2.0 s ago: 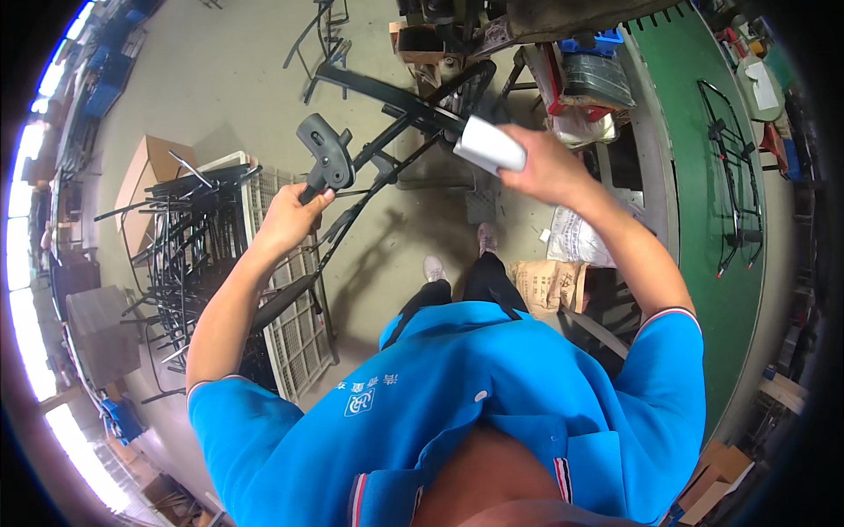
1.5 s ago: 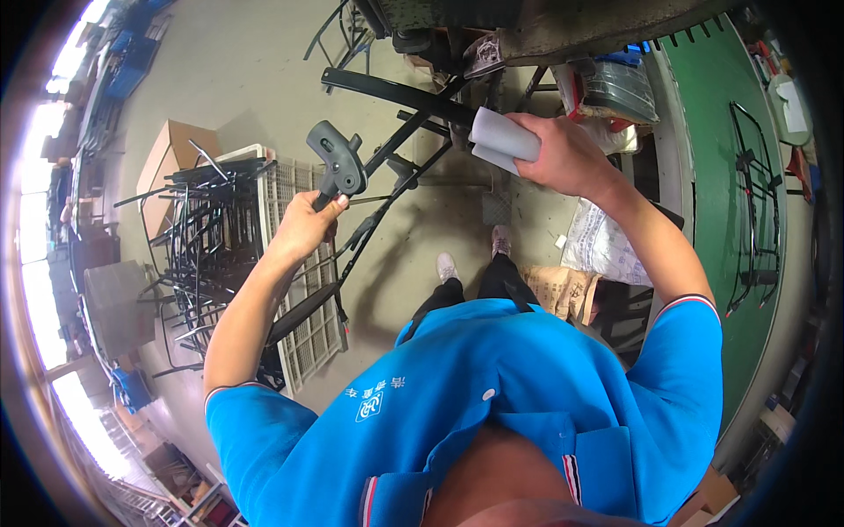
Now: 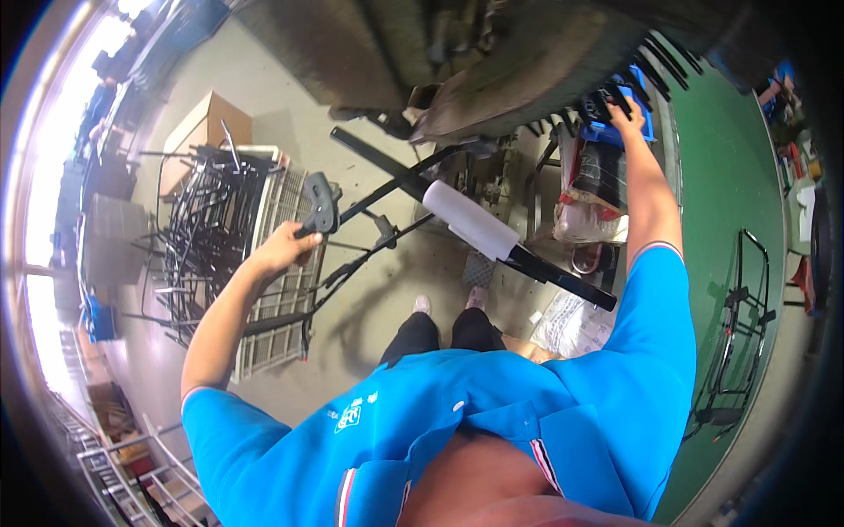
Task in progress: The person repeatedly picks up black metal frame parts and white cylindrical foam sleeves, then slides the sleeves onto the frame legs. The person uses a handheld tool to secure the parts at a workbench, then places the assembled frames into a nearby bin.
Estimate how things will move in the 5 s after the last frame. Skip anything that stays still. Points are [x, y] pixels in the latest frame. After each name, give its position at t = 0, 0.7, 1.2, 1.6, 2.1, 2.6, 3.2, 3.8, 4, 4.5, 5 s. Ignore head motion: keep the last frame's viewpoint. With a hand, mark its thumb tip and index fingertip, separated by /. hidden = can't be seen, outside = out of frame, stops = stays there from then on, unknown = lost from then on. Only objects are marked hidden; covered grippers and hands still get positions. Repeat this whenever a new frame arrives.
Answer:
black tube frame assembly with white sleeves: [396, 184] [417, 188] [411, 180] [408, 182] [408, 188] [416, 189] [418, 189] [406, 159] [400, 152] [403, 228] [784, 397]
left hand: [322, 238]/[308, 251] [332, 230]/[317, 237] [323, 214]/[306, 223] [324, 218]/[312, 228] [330, 227]/[319, 236] [336, 225]/[324, 236] [335, 226]/[322, 235] [318, 213]/[304, 223] [307, 206]/[292, 211] [290, 285]/[282, 279] [429, 525]/[474, 480]
right hand: [610, 103]/[611, 97] [428, 183]/[441, 139] [439, 173]/[434, 140] [447, 172]/[438, 141] [444, 171]/[442, 141] [449, 170]/[456, 134] [469, 181]/[474, 158] [479, 165]/[475, 142] [483, 150]/[474, 129] [511, 282]/[501, 247] unknown

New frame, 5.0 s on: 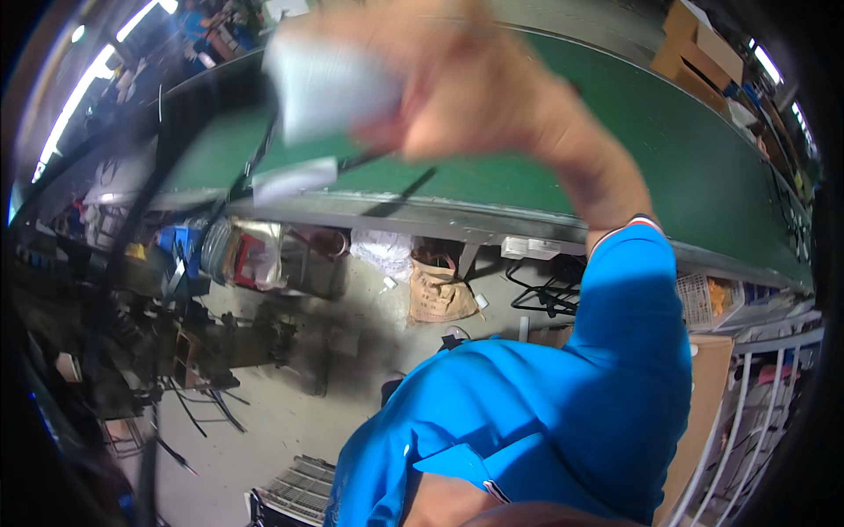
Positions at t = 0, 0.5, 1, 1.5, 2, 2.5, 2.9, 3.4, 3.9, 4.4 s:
black tube frame assembly with white sleeves: [178, 145] [738, 93] [653, 134] [653, 134] [653, 134] [653, 134] [653, 134] hidden hidden hidden
black U-shaped frame with plastic hinges: [144, 330] [144, 330] [144, 330] [144, 330] [144, 330] [407, 73] [423, 113] [283, 220] [289, 357] [286, 384]
left hand: [204, 435]/[189, 407] [740, 165]/[746, 122] [243, 380]/[240, 377] [188, 386]/[192, 391] [185, 377]/[187, 382] [174, 406]/[180, 411] [185, 409]/[189, 410] [191, 415]/[191, 410] [201, 401]/[199, 396] [197, 362]/[193, 361]
right hand: [348, 115]/[287, 53] [769, 139]/[789, 132] [436, 200]/[431, 194] [174, 264]/[172, 266] [168, 254]/[172, 252] [435, 85]/[435, 79] [460, 121]/[465, 113] [338, 131]/[348, 117] [269, 300]/[283, 285] [240, 363]/[252, 352]

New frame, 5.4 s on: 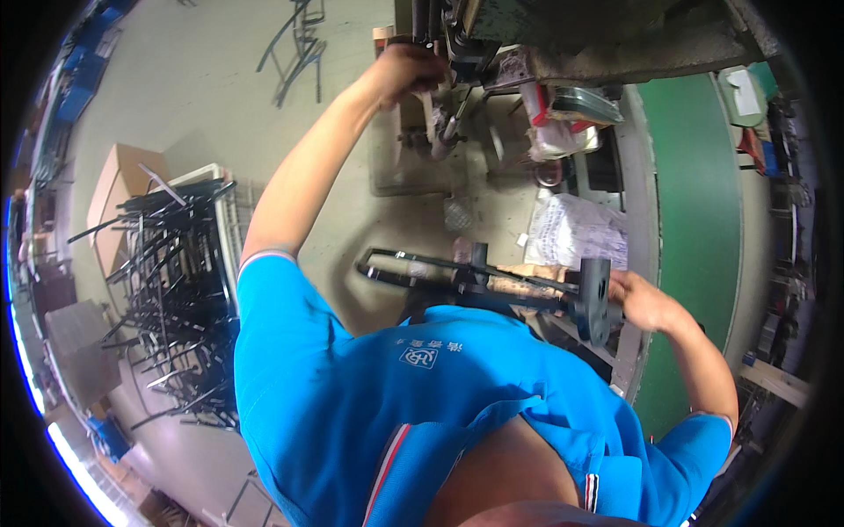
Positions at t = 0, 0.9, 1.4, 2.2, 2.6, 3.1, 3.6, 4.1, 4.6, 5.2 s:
black U-shaped frame with plastic hinges: [508, 287] [522, 209] [533, 172] [529, 146] [522, 152] [528, 176] [489, 150] [518, 151] [547, 174] [547, 174]
black H-shaped tube frame: hidden hidden hidden hidden hidden hidden [172, 377] [170, 375] [256, 394] [468, 381]
left hand: [442, 63]/[443, 66] [462, 94]/[458, 92] [401, 78]/[404, 117] [395, 56]/[404, 86] [407, 74]/[411, 96] [404, 77]/[402, 81] [197, 384]/[200, 382] [157, 384]/[160, 387] [205, 407]/[205, 377] [434, 387]/[444, 380]
right hand: [603, 285]/[599, 293] [592, 208]/[587, 220] [591, 173]/[582, 182] [591, 150]/[585, 160] [580, 159]/[572, 165] [470, 85]/[462, 93] [511, 65]/[496, 69] [538, 62]/[528, 62] [409, 295]/[409, 292] [502, 443]/[518, 448]

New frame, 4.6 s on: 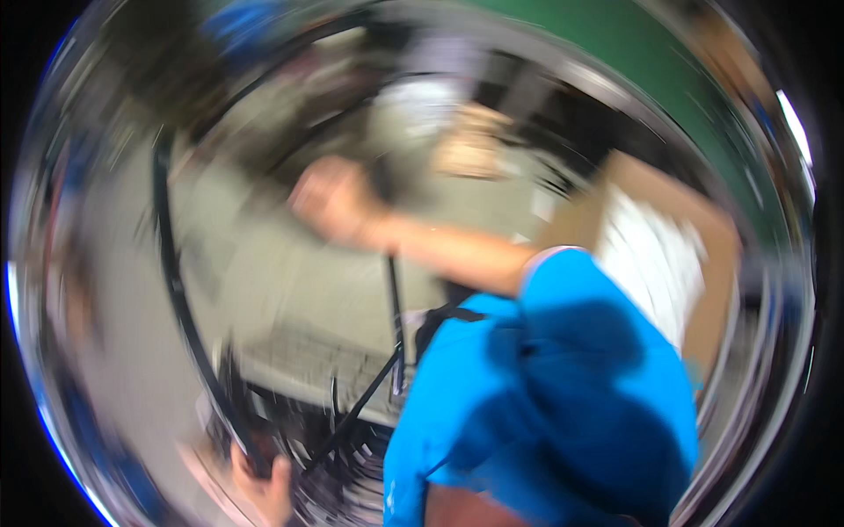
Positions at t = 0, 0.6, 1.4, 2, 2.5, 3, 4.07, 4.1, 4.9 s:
black H-shaped tube frame: [283, 395] [465, 200] [500, 143] [397, 157] [407, 129] [401, 115] [396, 160] [396, 161] [402, 192]
white foam sleeve: hidden [589, 183] [606, 97] [520, 44] [482, 28] outside [318, 178] [322, 180] [311, 169]
white foam sleeve: hidden [577, 175] [612, 134] [542, 95] [499, 72] [487, 13] [431, 17] [427, 18] [419, 130]
left hand: [282, 458]/[250, 431] [439, 232]/[433, 219] [449, 193]/[442, 177] [354, 238]/[344, 217] [369, 211]/[344, 176] [384, 162]/[327, 144] [365, 218]/[329, 231] [366, 219]/[330, 232] [337, 216]/[296, 222]
right hand: [279, 214]/[280, 215] [587, 195]/[599, 180] [628, 96]/[615, 97] [544, 33]/[534, 39] [493, 18]/[482, 21] outside outside outside [423, 224]/[417, 219]

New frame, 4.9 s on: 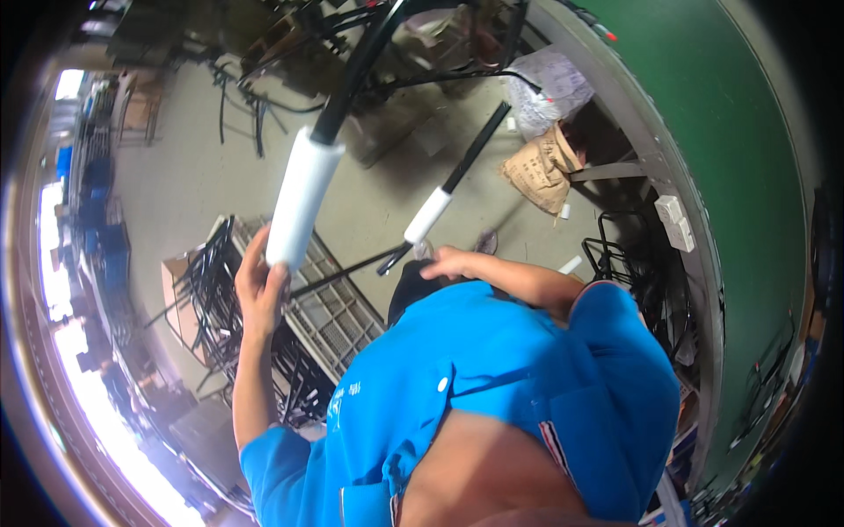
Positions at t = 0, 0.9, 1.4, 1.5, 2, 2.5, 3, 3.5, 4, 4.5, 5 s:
black U-shaped frame with plastic hinges: [396, 53] [396, 53] [396, 53] [396, 53] [396, 53] [396, 53] [367, 63] [379, 58] [378, 56] [376, 56] [364, 34]
black H-shaped tube frame: [346, 273] [262, 168] [226, 144] [231, 139] [234, 130] [253, 118] [268, 114] [269, 115] [266, 112] [266, 112] [242, 104]
white foam sleeve: [302, 200] [241, 198] [201, 123] [206, 118] [210, 128] [228, 134] [241, 136] [244, 130] [241, 126] [241, 129] [215, 119]
white foam sleeve: [427, 215] [270, 189] [231, 164] [235, 156] [249, 145] [267, 134] [292, 119] [286, 134] [279, 131] [279, 129] [259, 125]
left hand: [282, 265]/[271, 233] [232, 229]/[226, 209] [194, 154]/[188, 152] [198, 149]/[191, 147] [202, 156]/[194, 152] [219, 167]/[212, 157] [234, 169]/[232, 163] [230, 161]/[229, 156] [227, 160]/[229, 156] [227, 162]/[229, 157] [204, 156]/[203, 151]
right hand: [424, 255]/[427, 245] [312, 111]/[304, 100] [281, 44]/[269, 41] [287, 41]/[274, 40] [279, 45]/[266, 44] [338, 11]/outside [376, 30]/[373, 21] [382, 33]/[383, 22] [386, 33]/[385, 23] [382, 34]/[379, 25] [371, 15]/[374, 7]

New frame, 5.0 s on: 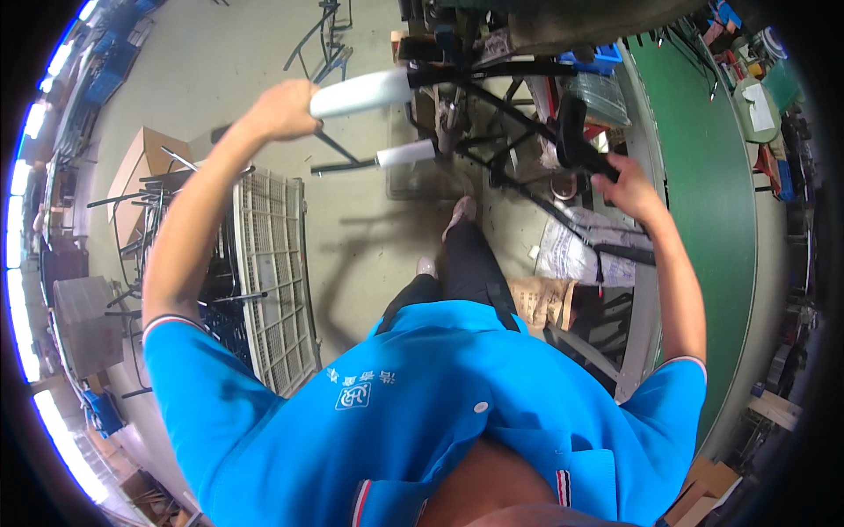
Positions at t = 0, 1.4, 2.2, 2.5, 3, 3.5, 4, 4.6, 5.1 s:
black U-shaped frame with plastic hinges: [534, 132] [348, 332] [359, 309] [399, 299] [377, 255] [366, 224] [373, 210] [380, 164] [384, 160]
black H-shaped tube frame: [406, 112] [264, 248] [400, 285] [423, 263] [406, 217] [389, 195] [413, 182] [438, 110] [440, 101]
white foam sleeve: [361, 94] [505, 200] [448, 243] [469, 243] [455, 201] hidden hidden hidden hidden
white foam sleeve: [405, 154] [182, 345] [460, 294] [481, 296] [469, 236] [449, 225] [445, 245] [497, 136] [496, 121]
left hand: [314, 124]/[314, 113] [218, 336]/[249, 300] [334, 363]/[329, 349] [368, 355]/[362, 334] [345, 328]/[349, 311] [313, 301]/[317, 294] [309, 263]/[311, 259] [338, 211]/[341, 206] [349, 208]/[349, 205]
right hand: [596, 181]/[599, 169] [472, 259]/[453, 220] [493, 185]/[483, 178] [420, 49]/[426, 49] [447, 40]/[446, 41] [470, 82]/[462, 87] [459, 247]/[452, 231] [535, 168]/[506, 124] [534, 149]/[506, 111]

